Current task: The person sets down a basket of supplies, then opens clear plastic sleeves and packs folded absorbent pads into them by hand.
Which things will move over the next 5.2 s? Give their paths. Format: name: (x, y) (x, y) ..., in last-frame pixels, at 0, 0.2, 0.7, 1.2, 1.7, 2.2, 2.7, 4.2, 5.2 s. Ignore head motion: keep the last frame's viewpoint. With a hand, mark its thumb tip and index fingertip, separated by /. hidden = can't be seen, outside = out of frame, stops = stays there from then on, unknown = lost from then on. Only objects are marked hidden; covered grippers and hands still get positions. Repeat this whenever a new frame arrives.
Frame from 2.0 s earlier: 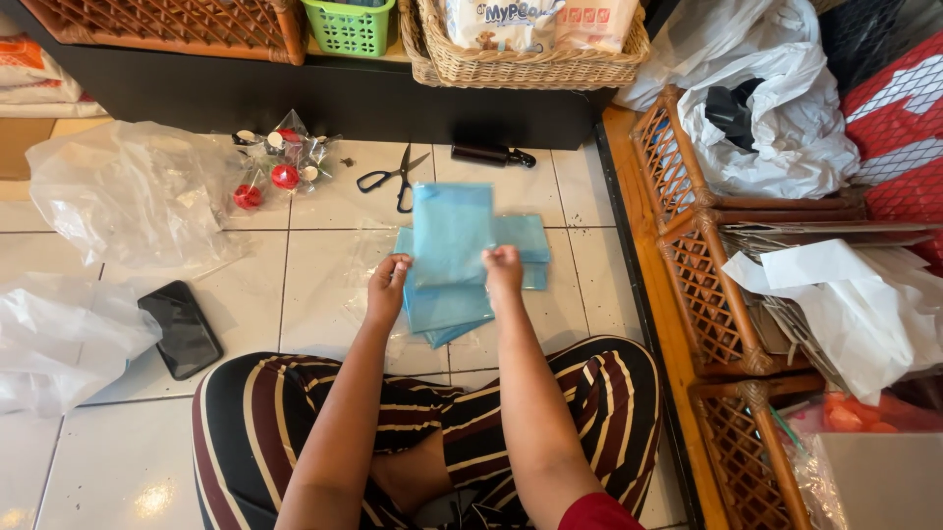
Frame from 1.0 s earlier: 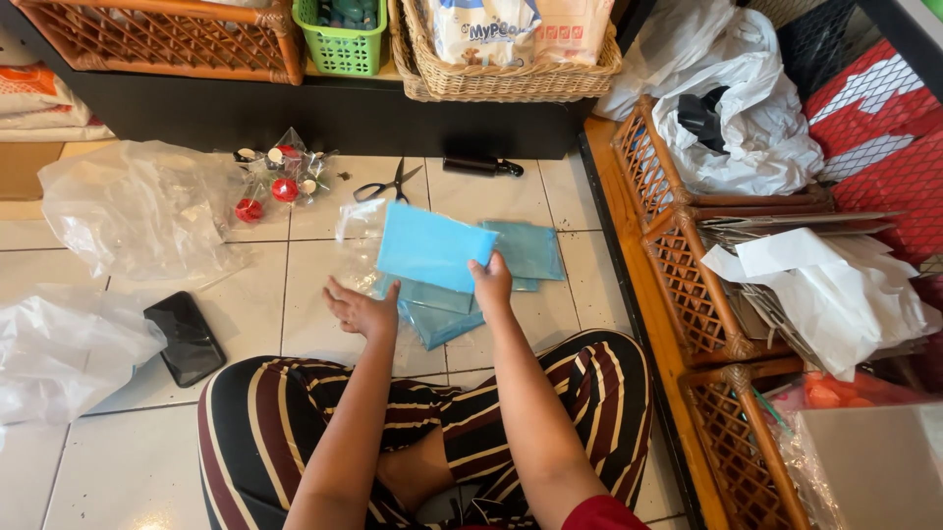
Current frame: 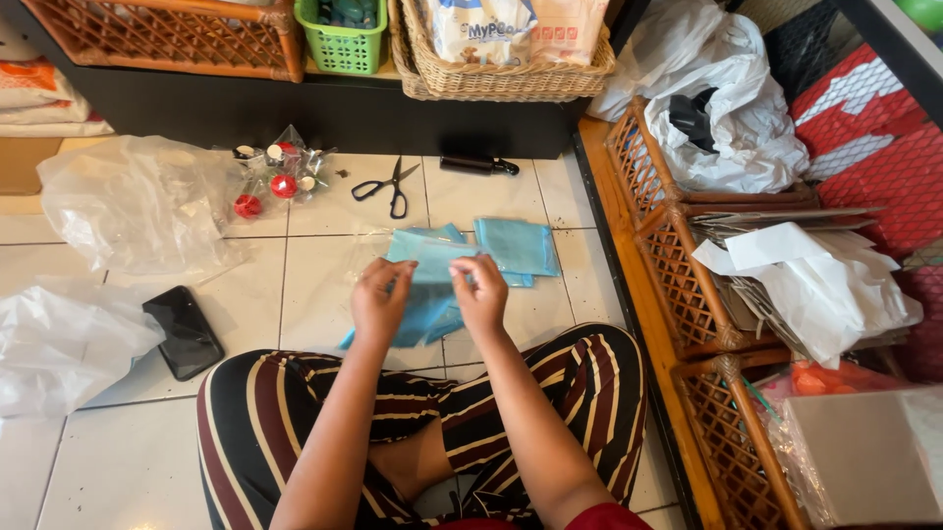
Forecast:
blue folded pad in clear sleeve: (413, 306) (443, 327) (449, 316) (447, 332) (454, 328) (402, 294) (421, 294) (416, 263) (421, 271)
left hand: (409, 270)/(410, 261) (444, 288)/(441, 263) (452, 301)/(445, 270) (454, 306)/(450, 270) (454, 306)/(451, 276) (387, 264)/(377, 272) (409, 261)/(369, 246) (390, 285)/(385, 290) (387, 287)/(389, 295)
right hand: (454, 271)/(460, 263) (448, 274)/(448, 259) (451, 273)/(450, 258) (458, 269)/(457, 261) (532, 254)/(532, 251) (484, 258)/(480, 251) (444, 273)/(441, 270) (452, 283)/(454, 287) (442, 285)/(462, 279)

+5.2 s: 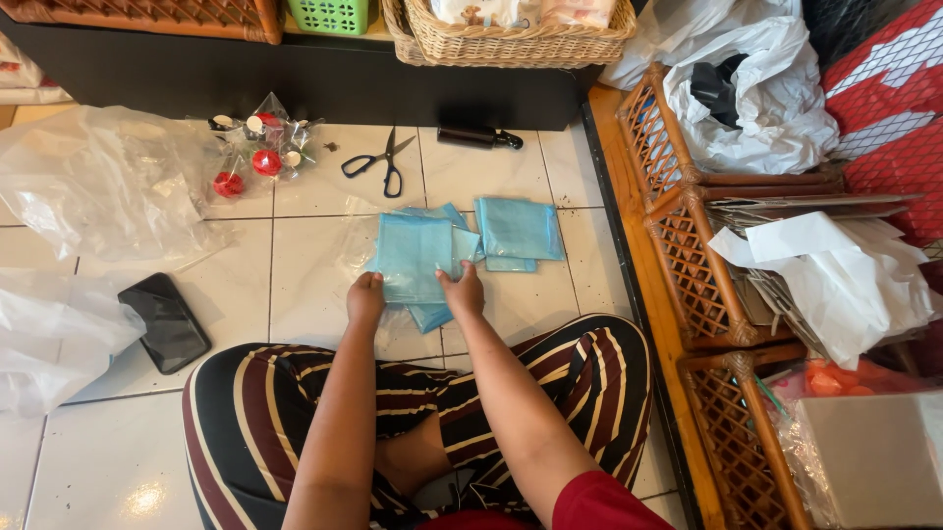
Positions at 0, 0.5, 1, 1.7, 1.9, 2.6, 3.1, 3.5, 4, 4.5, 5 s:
blue folded pad in clear sleeve: (415, 259) (549, 245) stops
blue folded pad in clear sleeve: (464, 246) (426, 255) (426, 243) (402, 278) (423, 320) (446, 331) (472, 333) (409, 289) (420, 285) (409, 240) (412, 247)
left hand: (379, 273)/(382, 281) (400, 283)/(388, 268) (403, 273)/(379, 260) (384, 255)/(389, 234) (427, 276)/(431, 249) (452, 290)/(457, 259) (453, 288)/(456, 273) (372, 255)/(373, 264) (406, 270)/(354, 241) (384, 273)/(382, 276) (381, 272)/(381, 272)
right hand: (438, 270)/(459, 263) (487, 240)/(501, 252) (456, 262)/(467, 257) (435, 263)/(436, 253) (440, 264)/(438, 246) (463, 261)/(463, 255) (543, 236)/(544, 239) (467, 251)/(468, 240) (446, 265)/(446, 255) (453, 271)/(452, 267) (445, 262)/(448, 261)

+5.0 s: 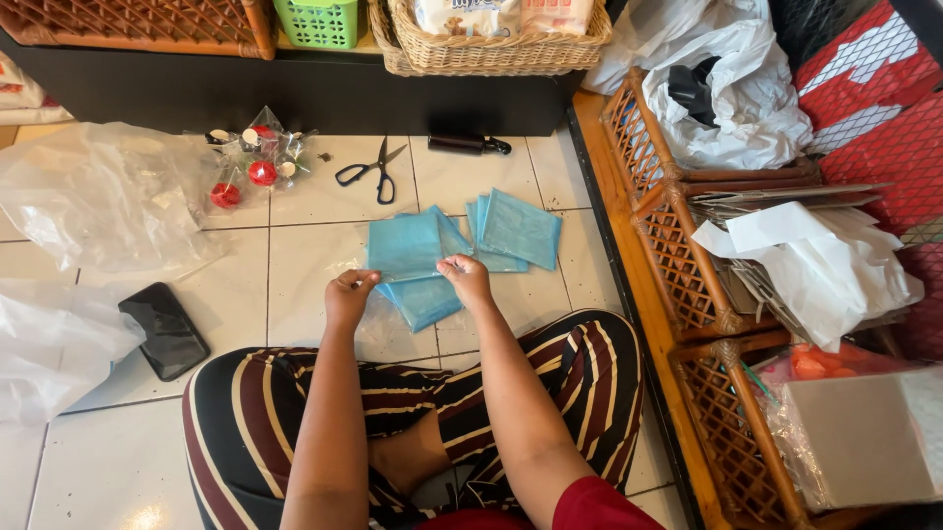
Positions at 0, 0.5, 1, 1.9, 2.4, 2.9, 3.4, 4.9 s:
blue folded pad in clear sleeve: (405, 247) (408, 261) (408, 262) (506, 215) stops
blue folded pad in clear sleeve: (423, 299) (423, 299) (423, 299) (415, 266) (397, 273) (451, 332) (438, 322) (379, 247)
left hand: (376, 275)/(376, 275) (380, 283)/(372, 295) (380, 282)/(374, 289) (411, 292)/(374, 271) (346, 241)/(353, 242) (436, 288)/(441, 247) (435, 296)/(445, 248) (399, 270)/(377, 228)
right hand: (438, 264)/(441, 263) (441, 284)/(448, 288) (438, 282)/(446, 278) (443, 276)/(455, 272) (439, 262)/(437, 261) (447, 255)/(446, 237) (451, 253)/(449, 239) (392, 293)/(392, 262)

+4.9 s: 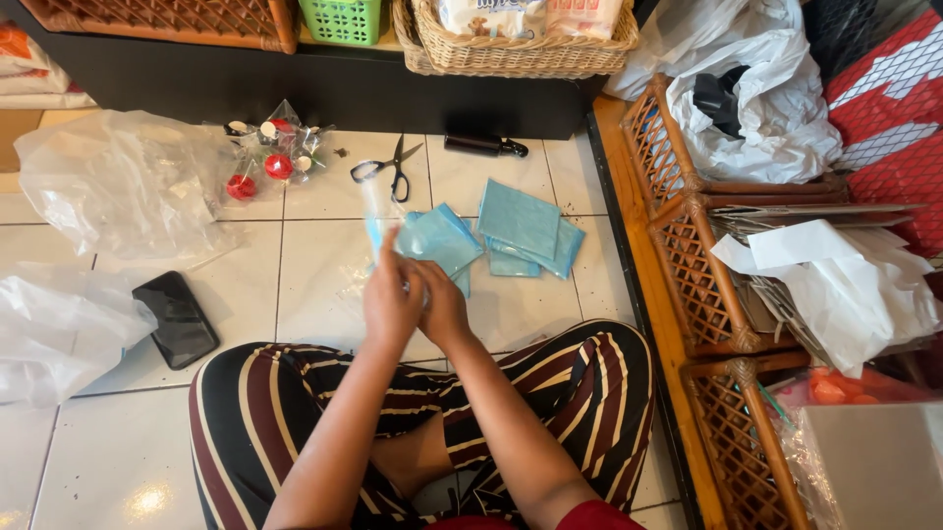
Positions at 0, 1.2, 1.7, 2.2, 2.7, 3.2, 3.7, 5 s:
blue folded pad in clear sleeve: (395, 250) (418, 245) (419, 253) (422, 257) (435, 226) (524, 214) stops
blue folded pad in clear sleeve: (441, 241) (441, 241) hidden hidden hidden (424, 254) (412, 262) (382, 458)
left hand: (412, 271)/(393, 229) (391, 280)/(383, 277) (392, 276)/(386, 281) (391, 288)/(379, 283) (388, 253)/(398, 251) (417, 305)/(418, 281) (400, 283)/(409, 279) (431, 289)/(421, 274)
right hand: (404, 294)/(406, 263) (456, 275)/(462, 272) (456, 275)/(459, 276) (456, 283)/(469, 278) (468, 249)/(469, 252) (476, 262)/(473, 265) (474, 263)/(482, 264) (439, 284)/(439, 272)

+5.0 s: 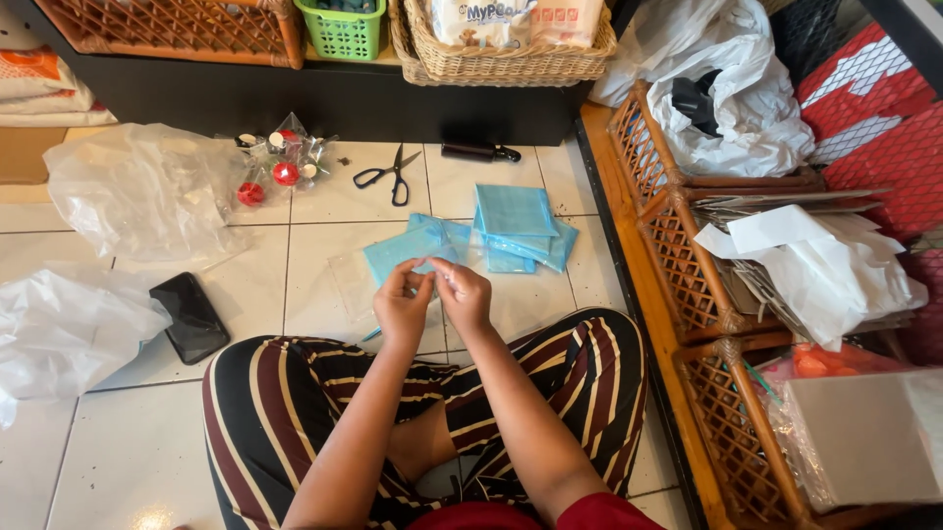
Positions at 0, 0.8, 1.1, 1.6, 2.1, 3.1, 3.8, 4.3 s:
blue folded pad in clear sleeve: (386, 322) (448, 292) (454, 314) (454, 311) (408, 286) (414, 276) (415, 242) (413, 249)
left hand: (429, 277)/(420, 262) (441, 285)/(441, 262) (454, 289)/(460, 262) (454, 293)/(457, 264) (373, 256)/(377, 258) (402, 257)/(346, 219) (395, 276)/(391, 276) (393, 278)/(390, 293)
right hand: (437, 271)/(436, 259) (448, 266)/(444, 252) (466, 260)/(466, 259) (515, 246)/(516, 247) (575, 237)/(558, 236) (451, 256)/(443, 254) (445, 271)/(448, 271) (449, 271)/(456, 280)

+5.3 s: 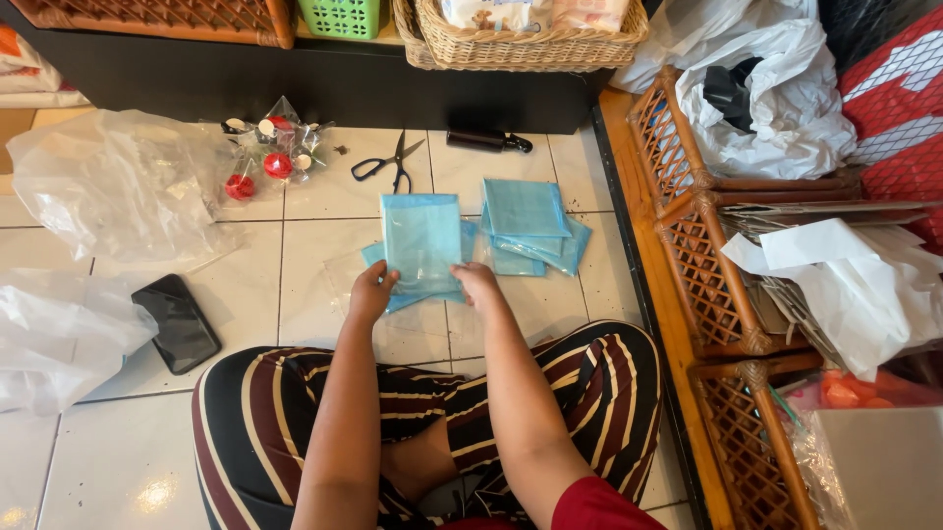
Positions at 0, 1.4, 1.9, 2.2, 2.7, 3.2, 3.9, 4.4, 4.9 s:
blue folded pad in clear sleeve: (421, 243) (555, 231) stops
blue folded pad in clear sleeve: (395, 289) (403, 271) (373, 284) (358, 366) (446, 391) (450, 395) (370, 316) (395, 311) (399, 256)
left hand: (396, 274)/(390, 273) (401, 289)/(354, 273) (292, 259)/(302, 246) (390, 271)/(382, 251) (445, 295)/(440, 269) (456, 314)/(464, 281) (365, 270)/(363, 276) (396, 279)/(351, 268) (386, 291)/(389, 283)
right hand: (451, 265)/(454, 268) (431, 275)/(442, 271) (424, 294)/(434, 296) (440, 273)/(439, 261) (448, 274)/(445, 257) (480, 267)/(482, 261) (444, 289)/(437, 267) (448, 270)/(442, 262) (460, 276)/(457, 271)

